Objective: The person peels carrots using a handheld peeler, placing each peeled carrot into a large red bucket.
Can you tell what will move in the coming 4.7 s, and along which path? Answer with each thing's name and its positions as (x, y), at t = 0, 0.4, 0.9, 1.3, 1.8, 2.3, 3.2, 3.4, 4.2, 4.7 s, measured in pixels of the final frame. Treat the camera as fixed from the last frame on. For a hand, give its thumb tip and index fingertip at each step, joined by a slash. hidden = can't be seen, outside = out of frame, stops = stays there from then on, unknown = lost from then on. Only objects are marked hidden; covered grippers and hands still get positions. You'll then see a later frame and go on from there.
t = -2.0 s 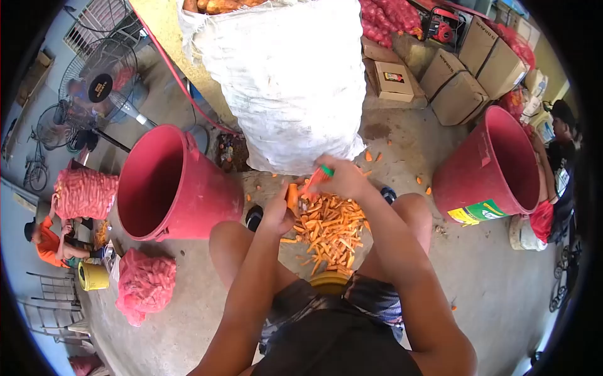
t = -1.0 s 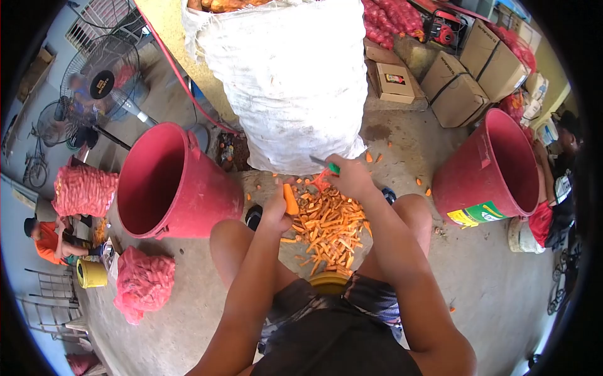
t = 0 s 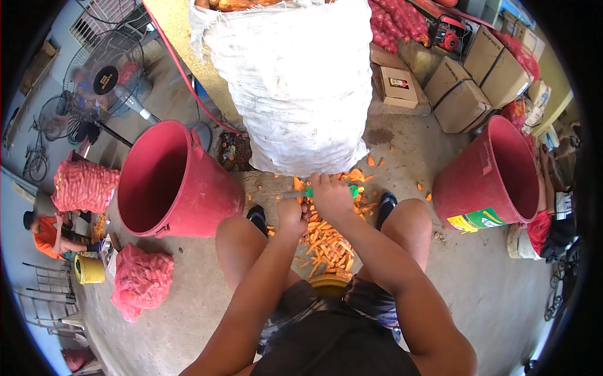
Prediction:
red-orange peeler: (310, 201) (312, 200) (338, 217) (351, 195) (358, 183) (361, 177) (344, 188) (341, 188) (335, 197) (309, 192)
green-handled knife: (304, 194) (313, 188) (330, 196) (349, 174) (358, 166) (362, 159) (344, 168) (342, 168) (337, 178) (322, 178)
carrot: (294, 192) (294, 189) (288, 191) (156, 180) hidden hidden hidden hidden hidden hidden
carrot: hidden hidden hidden hidden hidden outside (252, 119) (265, 143) (280, 185) (298, 189)
left hand: (295, 192)/(301, 191) (289, 185)/(299, 189) (281, 180)/(288, 188) (153, 159)/(168, 137) (294, 16)/(293, 13) outside (231, 116)/(251, 113) (257, 141)/(270, 137) (287, 183)/(283, 176) (294, 177)/(301, 169)
right hand: (317, 191)/(318, 184) (319, 194)/(323, 186) (339, 203)/(341, 203) (358, 182)/(356, 178) (369, 173)/(363, 166) (369, 166)/(365, 162) (352, 176)/(349, 171) (348, 178)/(348, 174) (337, 192)/(331, 178) (309, 199)/(314, 181)

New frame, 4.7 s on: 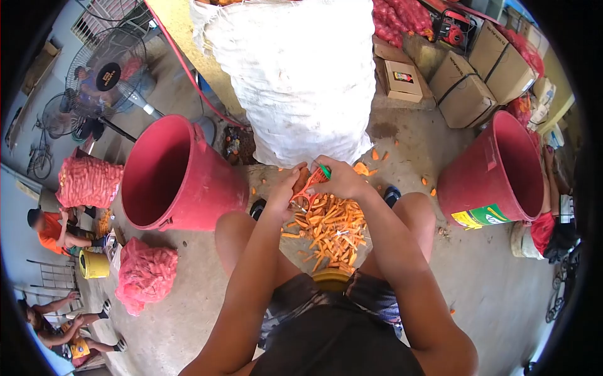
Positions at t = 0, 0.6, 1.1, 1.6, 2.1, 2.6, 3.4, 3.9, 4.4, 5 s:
red-orange peeler: (311, 184) (310, 183) (310, 186) (311, 188) (310, 190) (314, 185) (323, 167) (319, 174) (313, 188) (335, 157)
green-handled knife: (324, 170) (322, 170) (323, 171) (322, 170) (321, 174) (325, 172) (338, 156) (333, 164) (323, 174) (347, 147)
carrot: (301, 181) (295, 185) (296, 186) (299, 188) (298, 191) (298, 196) (297, 197) (296, 197) (297, 198) (299, 204)
left hand: (297, 169)/(304, 162) (292, 172)/(302, 168) (292, 171)/(303, 168) (294, 173)/(305, 173) (294, 174)/(307, 175) (294, 176)/(306, 179) (294, 177)/(307, 184) (293, 174)/(308, 179) (294, 177)/(308, 178) (299, 182)/(313, 186)
right hand: (311, 191)/(316, 174) (310, 188)/(317, 168) (311, 192)/(316, 169) (313, 193)/(313, 170) (311, 190)/(312, 165) (314, 187)/(315, 164) (323, 172)/(330, 155) (319, 182)/(321, 160) (316, 186)/(318, 163) (335, 162)/(341, 146)

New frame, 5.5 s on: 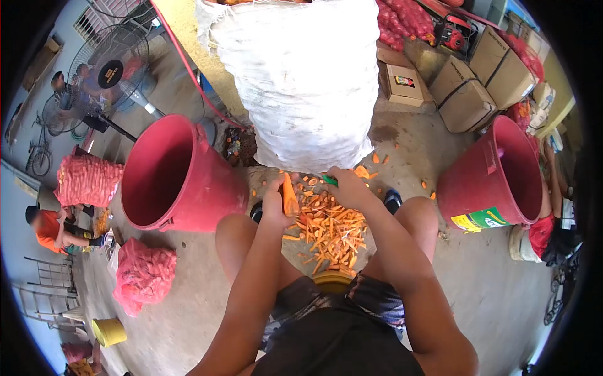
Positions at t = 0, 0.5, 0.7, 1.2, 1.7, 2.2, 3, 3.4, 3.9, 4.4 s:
red-orange peeler: hidden hidden hidden (315, 212) (310, 209) (303, 187) (288, 140) (366, 127) (366, 129) (344, 152)
green-handled knife: (325, 179) (303, 185) (308, 195) (311, 182) (315, 176) (321, 177) (358, 149) (401, 132) (394, 126) (366, 143)
carrot: (289, 196) (293, 189) (293, 187) (297, 183) (287, 175) (305, 187) (161, 189) hidden hidden hidden
carrot: hidden hidden hidden hidden hidden hidden outside outside (299, 19) (267, 66)
left hand: (284, 174)/(297, 176) (277, 167)/(290, 166) (278, 168)/(291, 169) (278, 172)/(291, 171) (267, 168)/(284, 172) (312, 190)/(307, 186) (223, 109)/(241, 114) (350, 33)/(350, 32) outside (275, 69)/(270, 65)
right hand: (325, 188)/(332, 177) (292, 216)/(312, 195) (292, 214)/(315, 201) (293, 197)/(315, 190) (297, 194)/(319, 181) (305, 192)/(328, 188) (336, 151)/(335, 144) (385, 130)/(385, 124) (383, 126)/(383, 123) (357, 143)/(355, 137)

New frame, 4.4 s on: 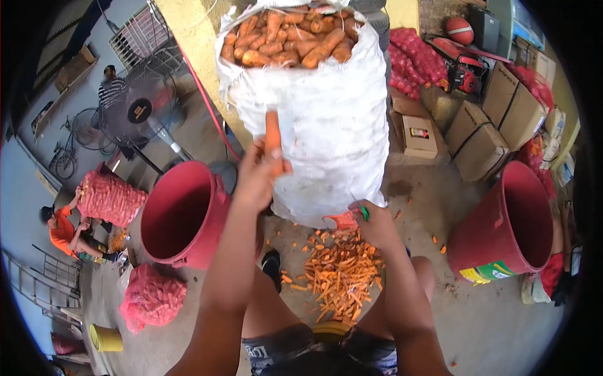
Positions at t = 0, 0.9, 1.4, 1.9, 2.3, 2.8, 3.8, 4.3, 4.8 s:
red-orange peeler: (343, 221) (323, 243) (321, 240) (311, 253) (323, 234) (331, 228) (306, 257) (323, 235) (336, 224)
green-handled knife: (365, 212) (333, 234) (334, 229) (321, 242) (339, 227) (349, 220) (318, 247) (339, 230) (351, 214)
carrot: (273, 141) (290, 242) (305, 254) (300, 250) (296, 251) (299, 256) (297, 255) (293, 255) (300, 263)
left hand: (277, 148)/(274, 142) (286, 231)/(288, 219) (303, 241)/(310, 232) (297, 238)/(305, 231) (293, 238)/(301, 234) (297, 241)/(306, 236) (296, 238)/(306, 234) (290, 238)/(302, 241) (303, 245)/(314, 242)
right hand: (356, 213)/(354, 207) (323, 252)/(326, 236) (319, 247)/(327, 227) (307, 261)/(312, 236) (322, 242)/(332, 225) (331, 231)/(342, 215) (304, 262)/(305, 242) (318, 241)/(326, 226) (332, 228)/(343, 213)

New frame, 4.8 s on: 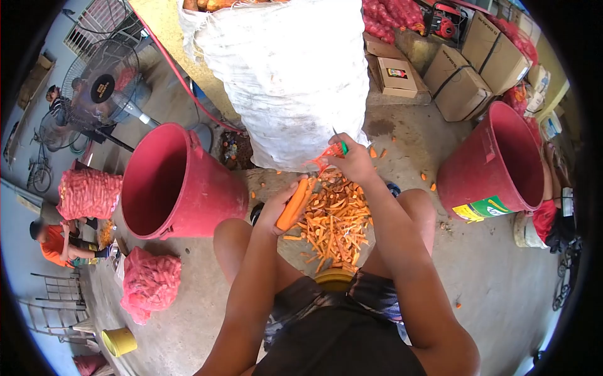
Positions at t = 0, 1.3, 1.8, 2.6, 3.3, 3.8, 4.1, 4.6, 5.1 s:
red-orange peeler: (327, 156) (305, 194) (326, 178) (334, 208) (345, 190) (354, 178) (347, 179) (341, 173) (330, 196)
green-handled knife: (341, 144) (313, 181) (329, 163) (329, 186) (344, 169) (355, 157) (349, 159) (347, 156) (328, 175)
carrot: (293, 204) (290, 200) (294, 195) (304, 190) hidden hidden hidden hidden hidden
carrot: hidden hidden hidden hidden outside outside outside (237, 38) (298, 175)
left hand: (294, 182)/(305, 179) (285, 177)/(299, 181) (265, 176)/(291, 173) (311, 195)/(303, 185) (242, 41)/(239, 38) outside outside (233, 20)/(240, 28) (301, 176)/(298, 174)
right hand: (323, 160)/(332, 144) (304, 199)/(307, 174) (333, 177)/(333, 165) (335, 197)/(336, 194) (348, 176)/(344, 168) (355, 161)/(355, 159) (348, 162)/(350, 160) (347, 161)/(341, 155) (333, 185)/(330, 176)

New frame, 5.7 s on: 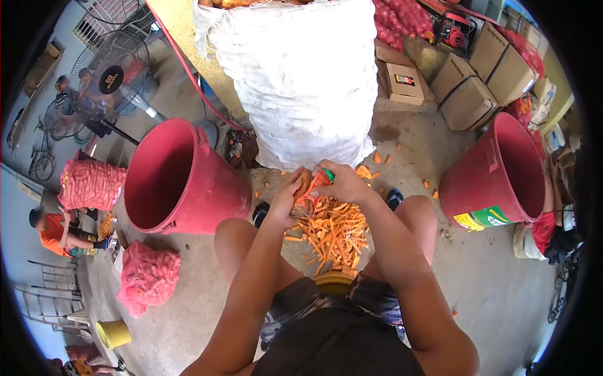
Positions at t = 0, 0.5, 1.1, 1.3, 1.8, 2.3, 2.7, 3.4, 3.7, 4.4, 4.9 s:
red-orange peeler: (316, 186) (315, 182) (315, 185) (328, 166) (319, 177) (327, 167) (335, 159) (317, 188) (338, 160) (316, 194) (318, 194)
green-handled knife: (327, 173) (328, 172) (329, 175) (344, 156) (333, 170) (343, 159) (352, 151) (329, 177) (352, 150) (326, 182) (326, 182)
carrot: (302, 186) (296, 193) (295, 192) (301, 201) (291, 193) (296, 194) (298, 198) (297, 196) (300, 201) stops
left hand: (300, 180)/(305, 168) (292, 179)/(297, 169) (293, 176)/(301, 167) (298, 182)/(310, 180) (287, 179)/(298, 177) (290, 179)/(303, 178) (294, 182)/(308, 185) stops
right hand: (314, 194)/(317, 174) (312, 190)/(317, 171) (314, 184)/(318, 168) (325, 170)/(329, 157) (316, 183)/(321, 167) (323, 171)/(332, 159) (332, 165)/(339, 150) (317, 191)/(322, 172) (333, 168)/(343, 152) (317, 197)/(321, 174) (315, 203)/(318, 181)

